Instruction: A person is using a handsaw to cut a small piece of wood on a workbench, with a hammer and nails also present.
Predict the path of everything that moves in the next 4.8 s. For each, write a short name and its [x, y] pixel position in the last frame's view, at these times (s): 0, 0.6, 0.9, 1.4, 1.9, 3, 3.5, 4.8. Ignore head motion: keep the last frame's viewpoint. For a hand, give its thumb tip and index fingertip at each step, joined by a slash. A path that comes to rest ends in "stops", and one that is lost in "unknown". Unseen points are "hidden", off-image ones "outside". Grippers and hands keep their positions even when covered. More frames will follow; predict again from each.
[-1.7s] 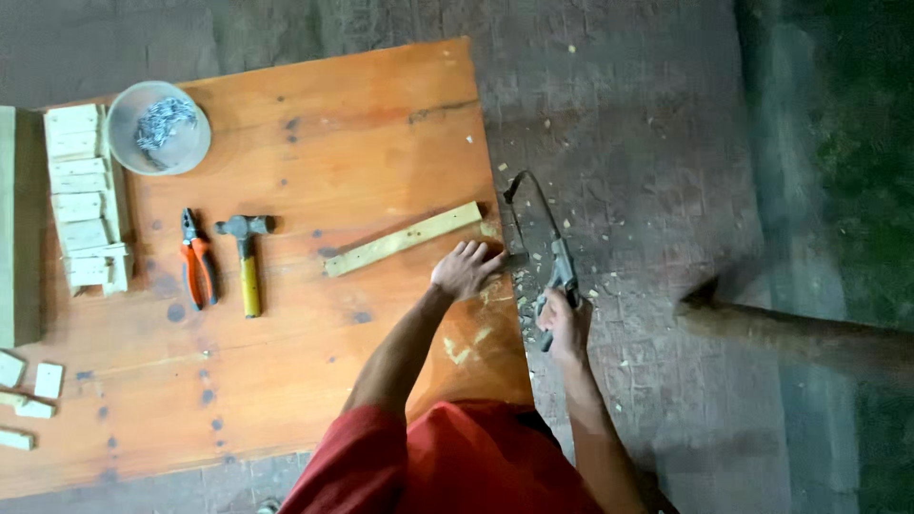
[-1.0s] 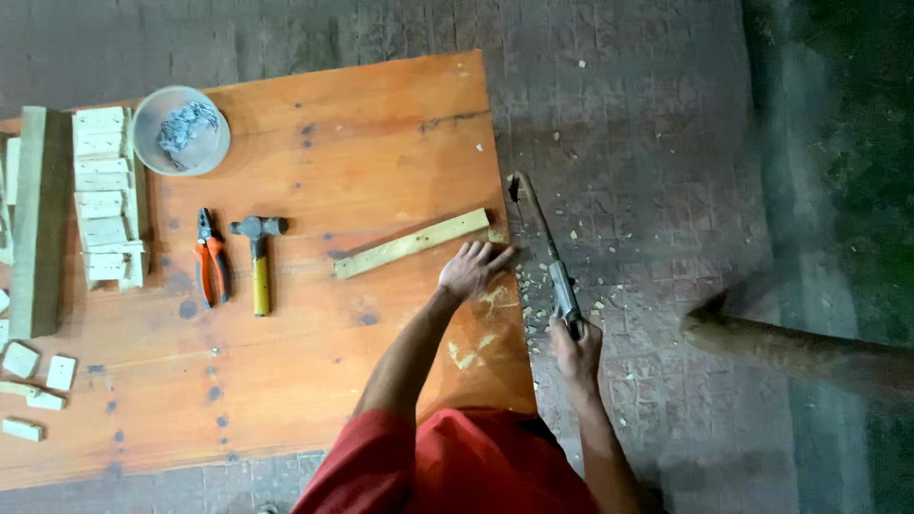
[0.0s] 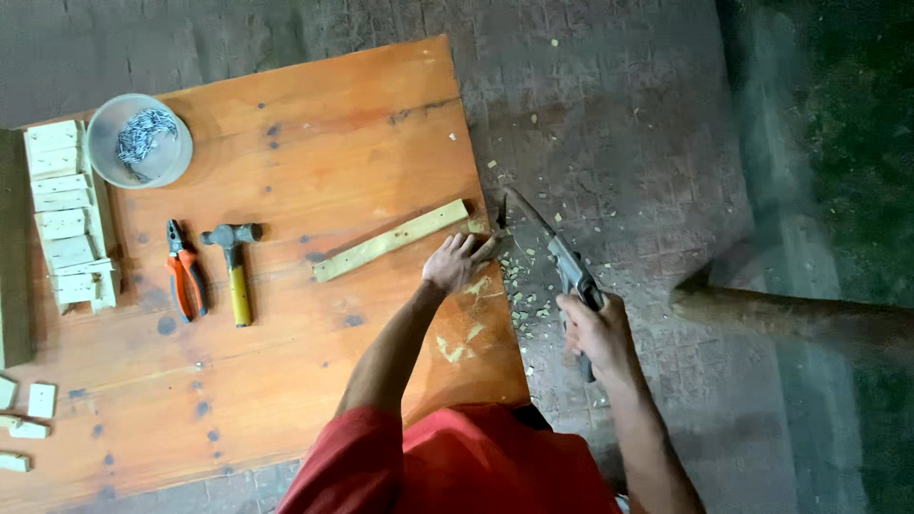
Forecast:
hacksaw: [553, 260] [542, 267] [536, 244] [519, 211] [546, 261] [544, 263] [555, 266] [546, 222]
right hand: [561, 298]/[576, 329] [543, 315]/[556, 344] [535, 269]/[550, 294] [522, 237]/[525, 262] [542, 315]/[546, 344] [541, 318]/[547, 343] [560, 308]/[575, 331] [550, 245]/[561, 265]

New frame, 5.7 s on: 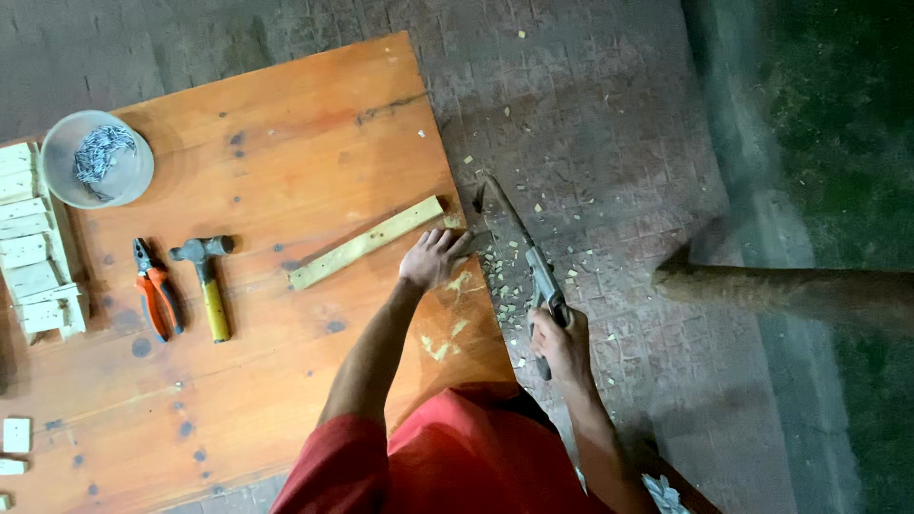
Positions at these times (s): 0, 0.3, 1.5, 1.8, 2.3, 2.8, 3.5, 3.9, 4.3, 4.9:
hacksaw: [524, 257] [520, 253] [516, 215] [525, 241] [529, 257] [536, 265] [496, 219] [522, 262] [495, 210] [503, 208]
right hand: [530, 311]/[540, 336] [525, 299]/[536, 323] [523, 237]/[536, 260] [538, 276]/[555, 306] [536, 298]/[552, 328] [542, 309]/[558, 336] [490, 263]/[500, 263] [515, 318]/[532, 347] [495, 245]/[501, 262] [505, 259]/[513, 279]

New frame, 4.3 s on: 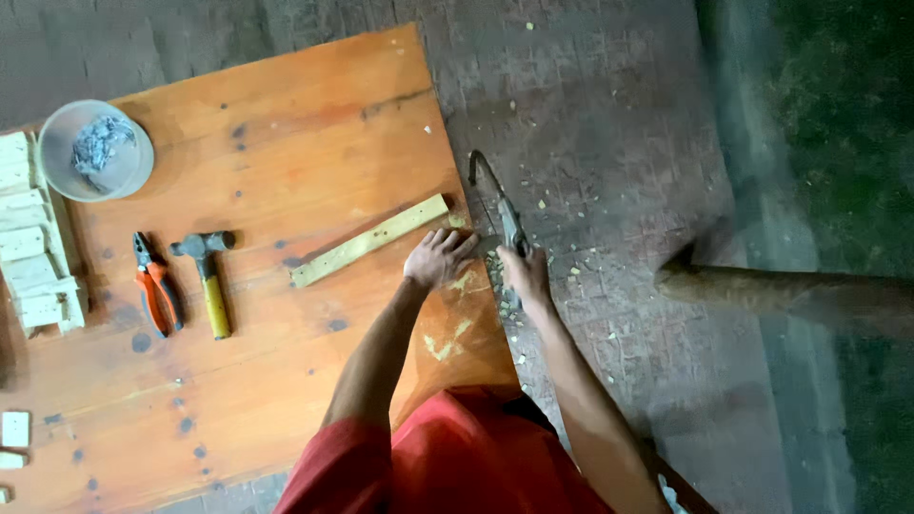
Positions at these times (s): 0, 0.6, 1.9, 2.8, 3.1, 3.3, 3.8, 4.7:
hacksaw: [501, 214] [510, 212] [532, 279] [524, 247] [501, 210] [518, 231] [516, 215] [514, 248]
small dark wood piece: [478, 246] [479, 245] [480, 245] [482, 244] [480, 243] [492, 264] [487, 249] [478, 245]
left hand: [474, 257]/[477, 236] [473, 261]/[476, 240] [473, 258]/[474, 238] [474, 257]/[479, 236] [474, 257]/[476, 238] [482, 271]/[482, 258] [483, 264]/[484, 240] [471, 256]/[470, 238]
right hand: [500, 249]/[506, 267] [511, 264]/[518, 285] [531, 350]/[546, 376] [524, 296]/[530, 316] [502, 239]/[506, 255] [512, 270]/[516, 292] [536, 241]/[545, 259] [518, 307]/[523, 328]

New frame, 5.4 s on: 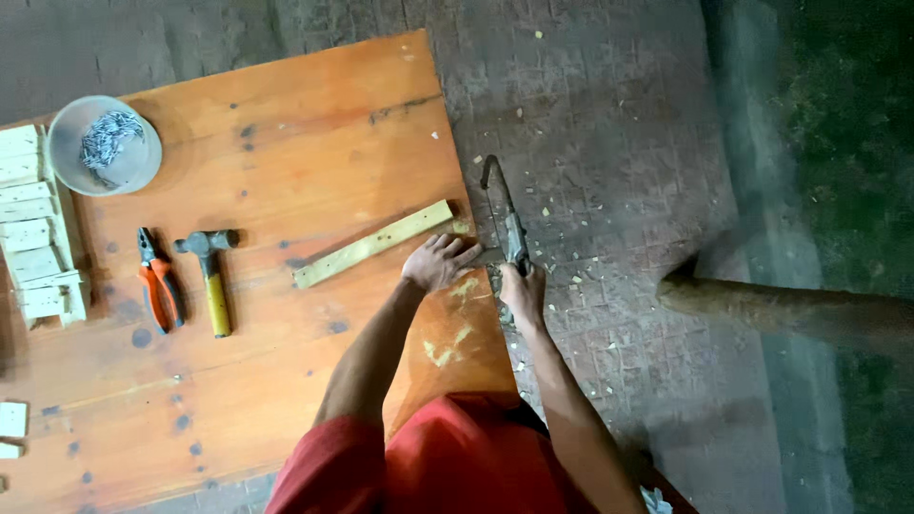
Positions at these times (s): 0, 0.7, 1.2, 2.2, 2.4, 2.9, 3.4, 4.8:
hacksaw: [504, 223] [505, 222] [515, 231] [524, 256] [530, 268] [519, 264] [492, 219] [513, 240]
right hand: [506, 268]/[509, 282] [507, 232]/[511, 245] [538, 236]/[549, 253] [535, 296]/[541, 315] [534, 316]/[546, 342] [512, 298]/[528, 325] [490, 232]/[497, 254] [520, 267]/[529, 282]

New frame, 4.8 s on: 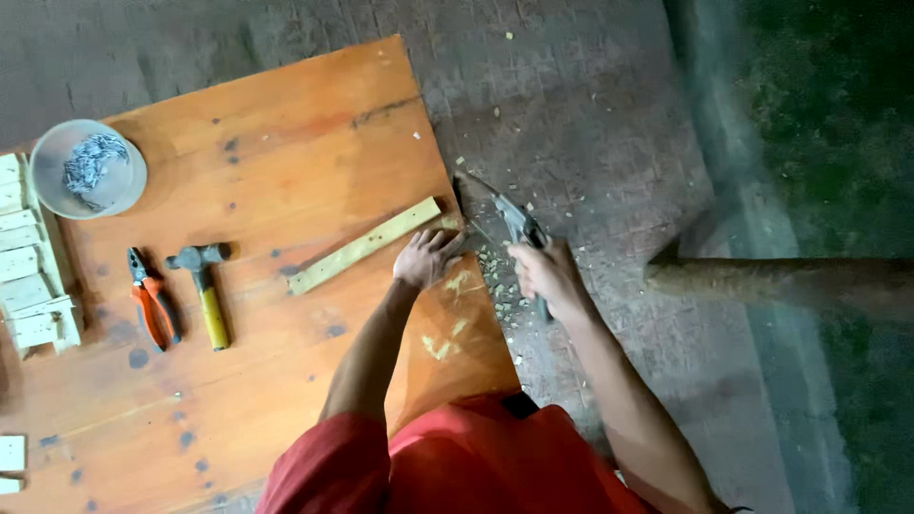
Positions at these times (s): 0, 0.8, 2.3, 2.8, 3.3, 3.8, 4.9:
hacksaw: [504, 226] [496, 234] [498, 222] [487, 214] [515, 211] [506, 228] [404, 157]
small dark wood piece: [466, 244] [463, 249] [462, 241] [465, 245] [466, 239] [464, 249] [419, 287]
left hand: [461, 260]/[461, 239] [463, 262]/[464, 242] [458, 253]/[461, 232] [464, 260]/[464, 241] [461, 254]/[462, 233] [465, 261]/[460, 232] [382, 275]/[364, 240]
right hand: [512, 252]/[523, 265] [500, 262]/[513, 281] [499, 248]/[509, 259] [495, 229]/[503, 245] [522, 229]/[533, 246] [509, 281]/[524, 301] [425, 242]/[433, 238]

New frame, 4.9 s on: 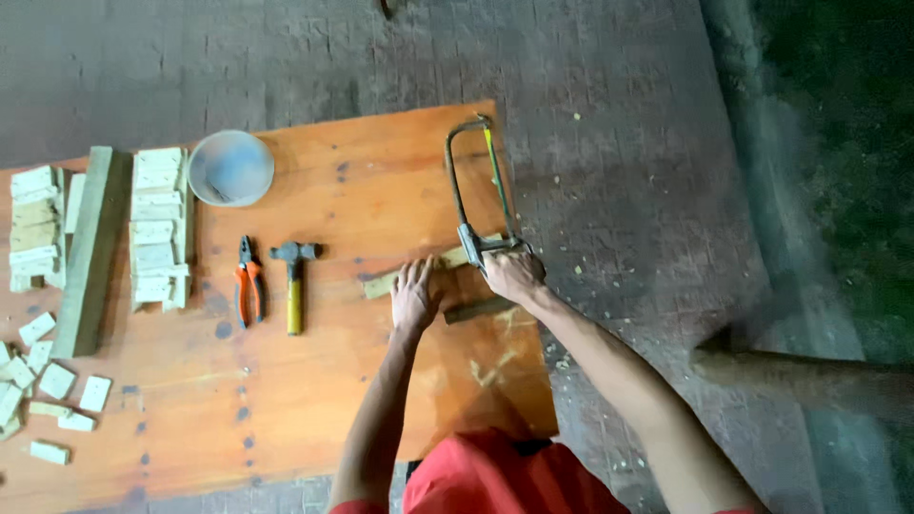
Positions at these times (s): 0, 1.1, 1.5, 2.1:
hacksaw: [481, 193] [466, 172] [464, 181] [464, 181]
left hand: [441, 294]/[432, 259] [434, 283]/[432, 270] [408, 257]/[427, 248] [387, 366]/[392, 356]
right hand: [485, 269]/[492, 267] [466, 250]/[474, 241] [448, 301]/[455, 277] [420, 372]/[421, 356]

